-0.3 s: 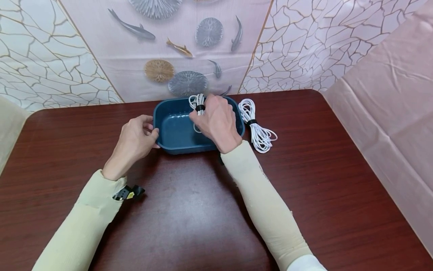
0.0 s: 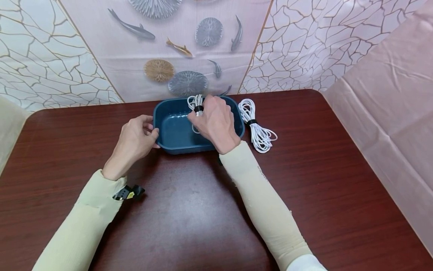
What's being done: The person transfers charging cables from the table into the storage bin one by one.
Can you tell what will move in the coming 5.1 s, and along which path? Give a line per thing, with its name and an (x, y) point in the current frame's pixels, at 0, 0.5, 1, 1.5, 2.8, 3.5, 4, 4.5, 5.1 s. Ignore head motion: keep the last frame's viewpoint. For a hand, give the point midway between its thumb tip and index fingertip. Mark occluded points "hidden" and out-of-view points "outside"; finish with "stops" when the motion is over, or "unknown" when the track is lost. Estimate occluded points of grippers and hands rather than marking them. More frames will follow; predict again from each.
small gray-white cable bundle with black strap: (198, 111) (195, 113) (192, 114) (190, 115) (185, 118) (182, 119) (180, 119) (177, 120) (176, 122)
right hand: (203, 115) (200, 117) (197, 117) (195, 118) (191, 121) (188, 121) (185, 121) (184, 122) (181, 124)

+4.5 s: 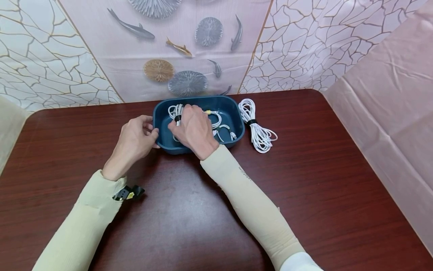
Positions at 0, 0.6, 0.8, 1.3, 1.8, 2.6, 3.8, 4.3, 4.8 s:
small gray-white cable bundle with black strap: (177, 120) (176, 122) (174, 123) (174, 125) (174, 126) (172, 127) stops
right hand: (183, 122) (181, 124) (179, 127) (179, 130) (178, 132) (177, 133) (178, 131) (180, 128) (184, 125)

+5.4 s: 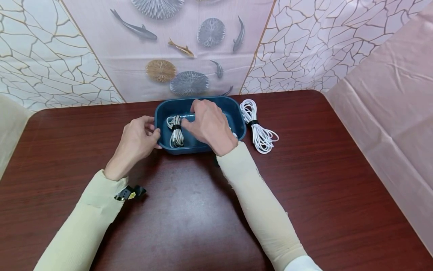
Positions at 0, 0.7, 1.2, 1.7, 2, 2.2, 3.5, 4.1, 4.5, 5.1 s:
right hand: (192, 117) (209, 112) (217, 110) (224, 107) (227, 107) (229, 106) (247, 104) (251, 107) (255, 107) (258, 113)

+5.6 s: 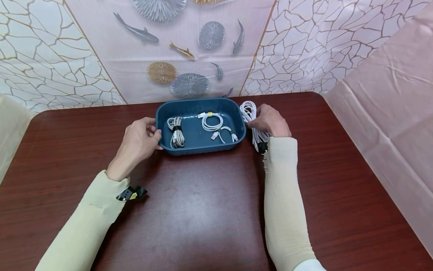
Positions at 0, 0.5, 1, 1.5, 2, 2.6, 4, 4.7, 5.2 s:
large white cable bundle with black strap: (254, 124) (254, 124) (254, 124) (256, 121) (261, 115) (264, 111) (258, 105) (255, 105) (248, 104)
right hand: (256, 124) (257, 127) (257, 126) (257, 123) (262, 115) (266, 109) (260, 102) (254, 101) (247, 101)

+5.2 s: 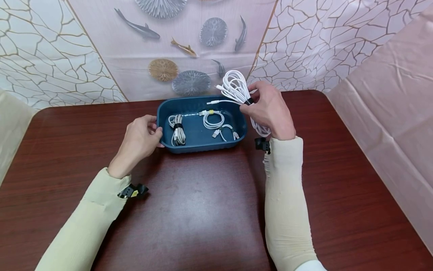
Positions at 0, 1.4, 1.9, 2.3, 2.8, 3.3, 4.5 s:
large white cable bundle with black strap: (250, 102) (226, 106) (218, 108) (214, 110) (212, 116) (212, 120) (209, 123)
right hand: (249, 99) (224, 105) (217, 108) (213, 110) (212, 115) (212, 121) (209, 124)

